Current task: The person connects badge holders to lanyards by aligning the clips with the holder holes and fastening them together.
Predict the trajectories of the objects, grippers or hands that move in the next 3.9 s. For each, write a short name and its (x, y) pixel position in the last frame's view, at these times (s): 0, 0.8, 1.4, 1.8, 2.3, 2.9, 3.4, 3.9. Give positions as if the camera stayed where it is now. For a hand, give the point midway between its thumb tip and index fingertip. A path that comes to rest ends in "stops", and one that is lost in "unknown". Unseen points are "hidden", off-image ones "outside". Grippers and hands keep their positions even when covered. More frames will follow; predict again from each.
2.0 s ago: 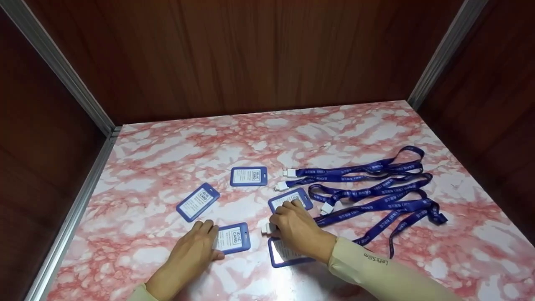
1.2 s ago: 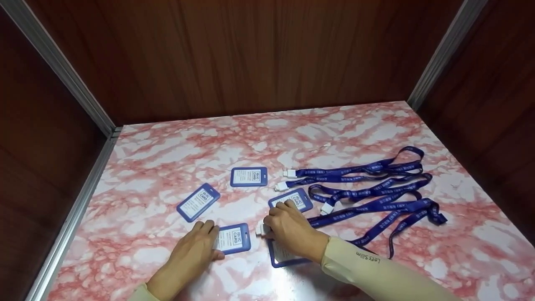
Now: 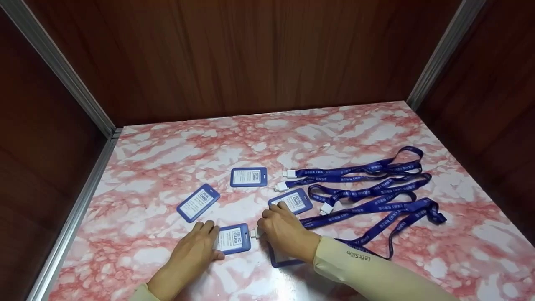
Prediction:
left hand: (225, 239) (226, 239) (226, 240) (226, 239) (226, 239) (227, 239) (229, 238) (240, 235)
right hand: (267, 230) (266, 231) (265, 234) (263, 234) (265, 228) (273, 227) (279, 227) (286, 225)

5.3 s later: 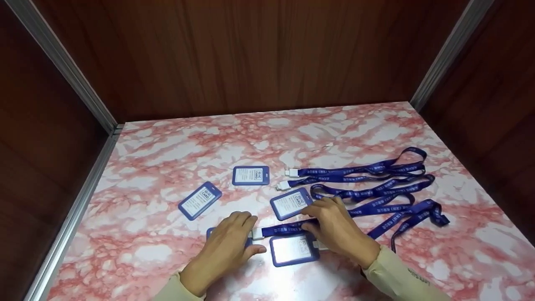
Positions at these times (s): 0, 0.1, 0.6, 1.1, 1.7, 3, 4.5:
left hand: (265, 230) (266, 230) (271, 232) (277, 235) (278, 233) (262, 223) (265, 218)
right hand: (306, 216) (308, 215) (320, 208) (331, 202) stops

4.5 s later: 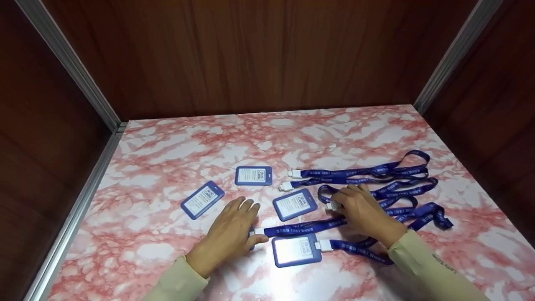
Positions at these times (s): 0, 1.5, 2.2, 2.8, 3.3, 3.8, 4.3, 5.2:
left hand: (268, 218) (282, 209) (285, 207) (287, 205) (286, 208) (286, 206) (284, 210) (282, 210)

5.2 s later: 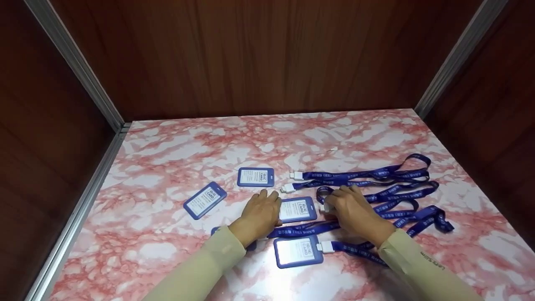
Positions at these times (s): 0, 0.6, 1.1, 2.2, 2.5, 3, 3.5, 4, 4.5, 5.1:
right hand: (333, 207) (332, 213) (330, 221) (328, 221) (327, 222) (326, 219) (325, 221) (328, 213) (326, 208) (326, 208)

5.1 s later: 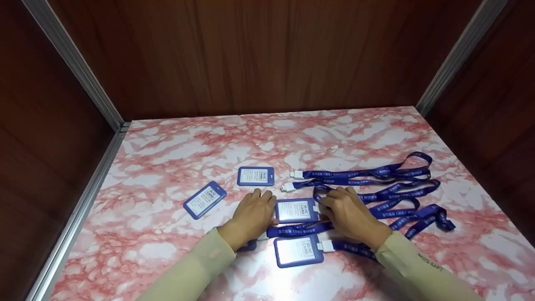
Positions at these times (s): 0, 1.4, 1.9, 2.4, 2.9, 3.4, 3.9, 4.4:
left hand: (280, 208) (264, 210) (261, 214) (259, 217) (257, 219) (255, 219) stops
right hand: (327, 207) (322, 203) (320, 201) (317, 199) (316, 197) (312, 193) (310, 191) (306, 189)

